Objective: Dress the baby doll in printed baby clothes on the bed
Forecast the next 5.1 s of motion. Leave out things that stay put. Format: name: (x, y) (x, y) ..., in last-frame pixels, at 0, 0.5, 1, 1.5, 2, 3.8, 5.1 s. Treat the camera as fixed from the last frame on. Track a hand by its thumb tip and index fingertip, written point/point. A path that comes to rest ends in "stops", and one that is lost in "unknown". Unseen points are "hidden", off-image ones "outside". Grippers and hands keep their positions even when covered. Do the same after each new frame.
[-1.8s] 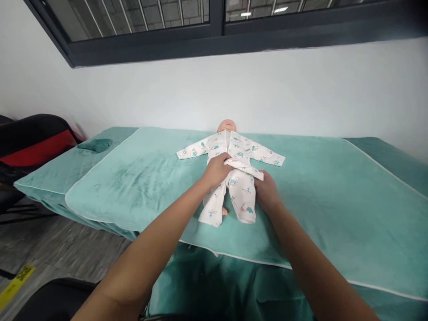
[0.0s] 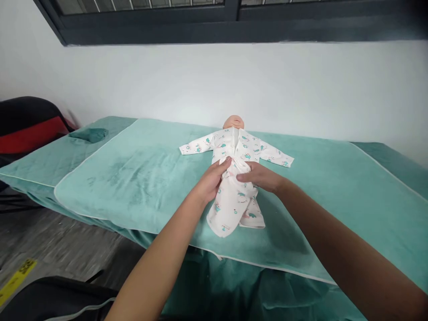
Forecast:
printed white baby pants: (235, 196) (246, 210) (235, 220) (233, 216) (228, 199) (234, 200) (235, 187)
left hand: (234, 159)/(240, 160) (244, 188)/(242, 182) (216, 217)/(217, 213) (213, 201)/(215, 205) (216, 171)/(215, 170) (193, 161)/(193, 165) (215, 144)/(213, 145)
right hand: (236, 179)/(228, 173) (236, 180)/(238, 179) (231, 194)/(235, 192) (230, 192)/(233, 192) (225, 176)/(228, 179) unknown

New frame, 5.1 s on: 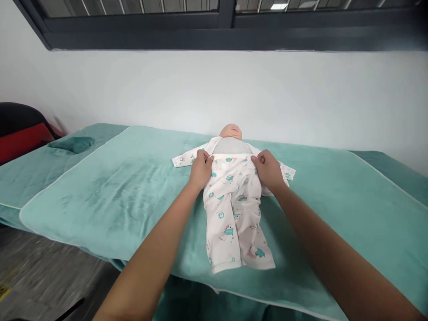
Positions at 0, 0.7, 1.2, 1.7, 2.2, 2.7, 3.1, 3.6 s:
left hand: (211, 157)/(209, 158) (212, 154)/(211, 160) (213, 170)/(215, 167) (216, 164)/(215, 166) (217, 162)/(215, 161) (212, 157)/(215, 152) (209, 154)/(213, 153) (218, 153)/(215, 149)
right hand: (251, 157)/(257, 162) (244, 151)/(251, 161) (250, 174)/(252, 173) (250, 167)/(248, 162) (247, 161)/(252, 159) (250, 161)/(246, 156) (245, 149)/(246, 151) (229, 145)/(231, 147)

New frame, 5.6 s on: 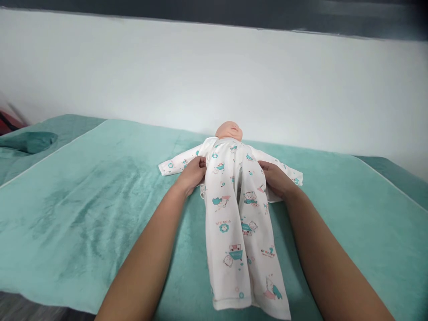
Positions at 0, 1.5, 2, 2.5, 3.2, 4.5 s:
printed white baby pants: (239, 214) (243, 216) (247, 214) (240, 211) (233, 213) (230, 230)
baby doll: (233, 169) (237, 171) (237, 171) (235, 169) (231, 178) (232, 203)

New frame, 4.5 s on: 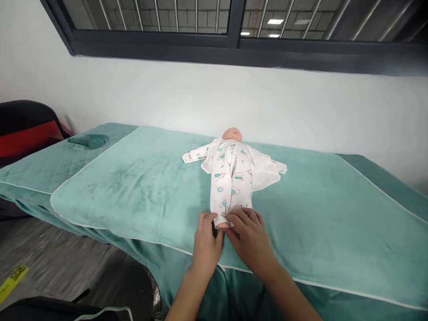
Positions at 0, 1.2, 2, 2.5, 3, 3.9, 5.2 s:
printed white baby pants: (231, 181) (234, 192) (235, 193) (240, 193) (238, 188) (235, 190) (235, 199)
left hand: (219, 225)/(219, 216) (219, 242)/(219, 229) (218, 182)/(217, 181) (223, 184)/(222, 184) unknown
right hand: (226, 226)/(226, 223) (258, 246)/(255, 246) (256, 191)/(252, 190) (253, 196)/(255, 198) (253, 194)/(249, 194) (248, 196)/(249, 199) (235, 176)/(231, 169)

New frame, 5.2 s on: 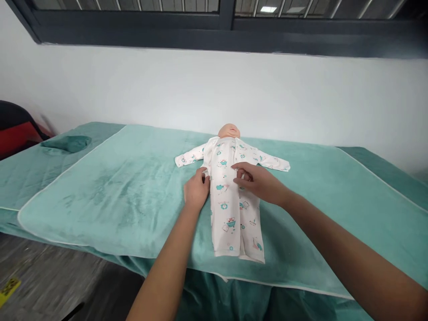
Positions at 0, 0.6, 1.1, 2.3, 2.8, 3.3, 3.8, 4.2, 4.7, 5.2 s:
left hand: (206, 177)/(205, 170) (235, 182)/(240, 185) (224, 160)/(218, 154) (227, 135)/(228, 138) (229, 135)/(229, 137) (230, 139)/(229, 135) (230, 137)/(229, 141) (228, 145)/(229, 146) stops
right hand: (236, 180)/(230, 172) (245, 136)/(247, 141) (233, 140)/(238, 145) (234, 137)/(231, 137) (233, 137)/(232, 137) (230, 141)/(230, 136) (234, 145)/(239, 146) (235, 150)/(240, 149) (233, 141)/(234, 147) (234, 144)/(234, 144)

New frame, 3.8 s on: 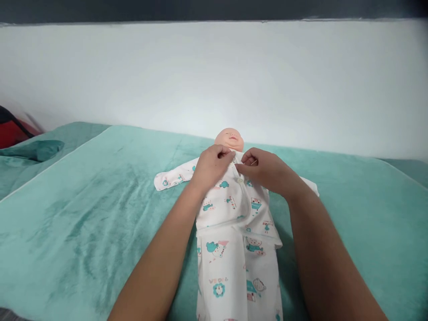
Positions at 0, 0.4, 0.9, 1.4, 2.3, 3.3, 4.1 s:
printed long-sleeved baby shirt: (237, 194) (233, 194) (227, 195) (231, 193) stops
left hand: (233, 154)/(232, 161) (230, 167)/(232, 170) (227, 164)/(228, 169) (231, 166)/(231, 169) (232, 169)/(228, 163) (234, 188)/(233, 193) (241, 185)/(240, 183)
right hand: (239, 167)/(248, 169) (241, 176)/(249, 179) (237, 165)/(239, 172) (238, 169)/(240, 167) (227, 177)/(231, 168) (239, 186)/(244, 197) (242, 179)/(247, 190)

